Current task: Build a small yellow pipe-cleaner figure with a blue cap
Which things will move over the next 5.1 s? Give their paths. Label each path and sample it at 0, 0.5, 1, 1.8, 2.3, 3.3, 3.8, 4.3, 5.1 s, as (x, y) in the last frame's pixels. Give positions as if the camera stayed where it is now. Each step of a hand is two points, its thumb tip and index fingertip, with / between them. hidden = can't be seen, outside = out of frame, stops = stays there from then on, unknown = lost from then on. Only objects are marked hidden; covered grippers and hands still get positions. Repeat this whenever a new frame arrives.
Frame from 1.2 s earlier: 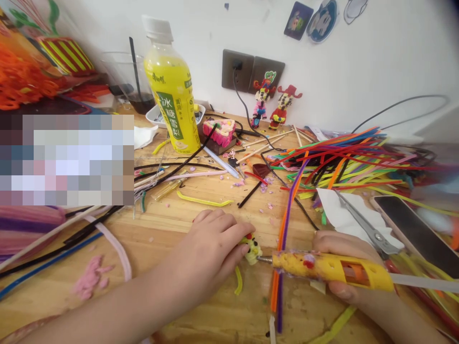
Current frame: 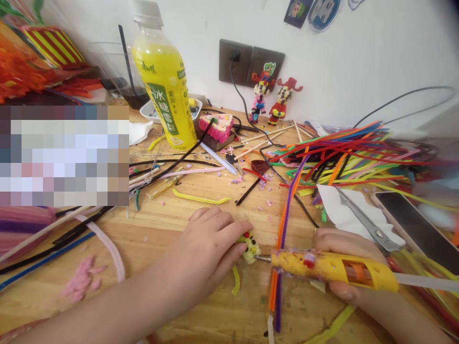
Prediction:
yellow hot glue gun: (334, 268) (335, 267) (312, 215) (323, 218) stops
left hand: (221, 245)/(232, 237) (222, 245)/(232, 237) (222, 251)/(231, 239) (220, 248)/(232, 236) (223, 249)/(234, 235) (218, 237)/(222, 256) (216, 241)/(233, 233) (220, 243)/(237, 238) (220, 246)/(238, 242)
right hand: (314, 293)/(301, 271) (314, 290)/(302, 273) (293, 229)/(292, 213) (245, 253)/(247, 257) (244, 237)/(246, 248) (230, 234)/(233, 251) (245, 245)/(245, 260) (247, 254)/(246, 269) (244, 256)/(239, 268)

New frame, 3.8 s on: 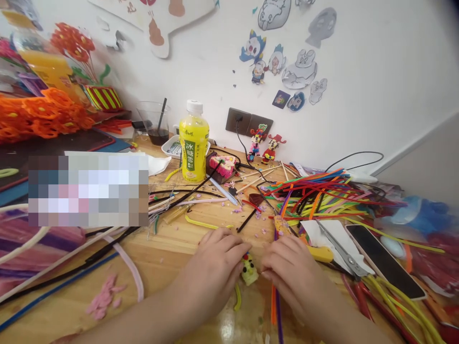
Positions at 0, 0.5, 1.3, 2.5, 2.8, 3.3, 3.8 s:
left hand: (220, 263)/(234, 257) (223, 266)/(236, 263) (222, 270)/(237, 266) (221, 271)/(240, 266) (221, 270)/(240, 265) (223, 271)/(240, 266) (228, 278)/(233, 279)
right hand: (244, 266)/(244, 280) (245, 274)/(245, 288) (243, 277)/(239, 289) (241, 278)/(239, 287) stops

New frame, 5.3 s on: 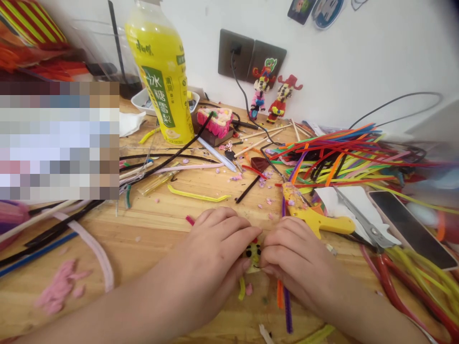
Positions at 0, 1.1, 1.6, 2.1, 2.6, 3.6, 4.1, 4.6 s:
long red pipe cleaners: hidden (153, 202) (153, 202) (153, 202) (202, 205) (241, 208) (245, 196) (247, 206)
left hand: (225, 258)/(248, 246) (229, 261)/(241, 252) (229, 264)/(239, 257) (226, 257)/(240, 245) (151, 212)/(168, 206) (192, 199)/(207, 195) (190, 197)/(196, 205) (192, 200)/(201, 200)
right hand: (241, 261)/(241, 273) (242, 264)/(240, 273) (242, 265)/(240, 275) (245, 265)/(241, 273) (271, 235)/(260, 245) (244, 180)/(203, 182) (237, 192)/(226, 192) (224, 213)/(202, 219)

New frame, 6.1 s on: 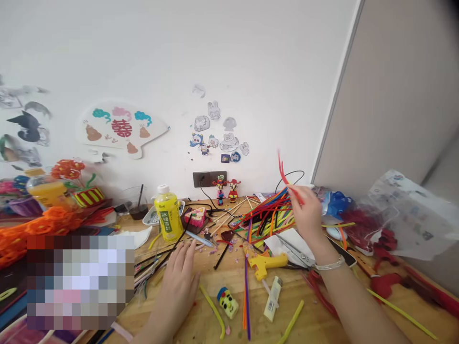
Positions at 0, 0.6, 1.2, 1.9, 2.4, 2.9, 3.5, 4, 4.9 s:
yellow pipe-cleaner figure with blue cap: (227, 302) (227, 302) (228, 294) (223, 284) (223, 286) (223, 287) (223, 286) (223, 286) (221, 291)
long red pipe cleaners: (288, 183) (235, 225) (206, 250) stops
left hand: (173, 269)/(175, 243) (184, 276)/(191, 270) (210, 322)/(209, 291) (203, 303)/(203, 275) (204, 306)/(205, 276) (205, 307)/(205, 276) (205, 307)/(205, 276) (204, 304)/(204, 275) (204, 313)/(203, 275)
right hand: (267, 195)/(261, 190) (233, 229)/(224, 228) (212, 318)/(203, 288) (212, 305)/(202, 273) (214, 298)/(203, 275) (215, 299)/(204, 276) (214, 301)/(203, 279) (215, 298)/(203, 277) (217, 298)/(200, 282)

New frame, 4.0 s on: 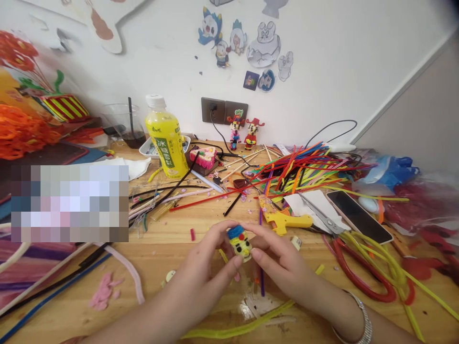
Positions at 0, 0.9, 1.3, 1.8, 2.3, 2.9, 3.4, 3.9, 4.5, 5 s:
yellow pipe-cleaner figure with blue cap: (240, 243) (235, 246) (238, 244) (228, 236) (238, 233) (253, 234) (214, 209) (209, 204) (209, 206) (216, 209)
yellow hot glue gun: (285, 220) (285, 220) (285, 220) (285, 220) (285, 220) (285, 220) (270, 221) (271, 222) (304, 222) (300, 225)
left hand: (215, 257)/(217, 227) (213, 263)/(214, 226) (216, 263)/(215, 222) (197, 249)/(208, 217) (198, 245)/(214, 211) (206, 242)/(226, 210) (178, 218)/(187, 189) (179, 211)/(185, 191) (170, 217)/(186, 193) (173, 218)/(193, 197)
right hand: (230, 255)/(216, 230) (231, 254)/(211, 234) (225, 255)/(212, 230) (224, 249)/(208, 230) (214, 242)/(209, 222) (222, 239)/(219, 230) (255, 201)/(253, 214) (260, 200)/(251, 206) (245, 215)/(236, 219) (239, 222)/(231, 224)

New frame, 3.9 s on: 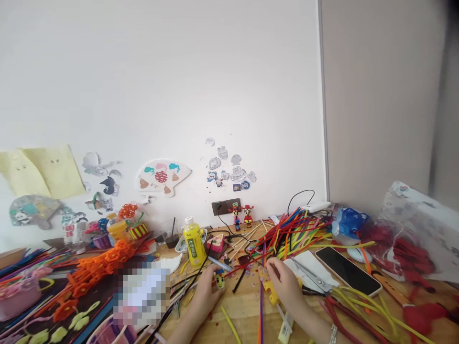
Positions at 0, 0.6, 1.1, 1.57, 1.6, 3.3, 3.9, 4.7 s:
yellow pipe-cleaner figure with blue cap: (219, 280) (219, 282) (225, 284) (226, 280) (226, 281) hidden (233, 295) hidden
yellow hot glue gun: (270, 288) (292, 281) (287, 284) stops
small round cream piece: outside outside outside outside outside outside (224, 330) (252, 306)
left hand: (198, 292)/(201, 272) (192, 299)/(202, 273) (194, 299)/(207, 276) (202, 286)/(209, 273) (202, 285)/(208, 273) unknown
right hand: (246, 266)/(244, 273) (242, 283)/(238, 289) (239, 290)/(234, 294) (239, 291)/(234, 296) (239, 291)/(234, 296) outside outside/(210, 342) (232, 302)/(230, 303)

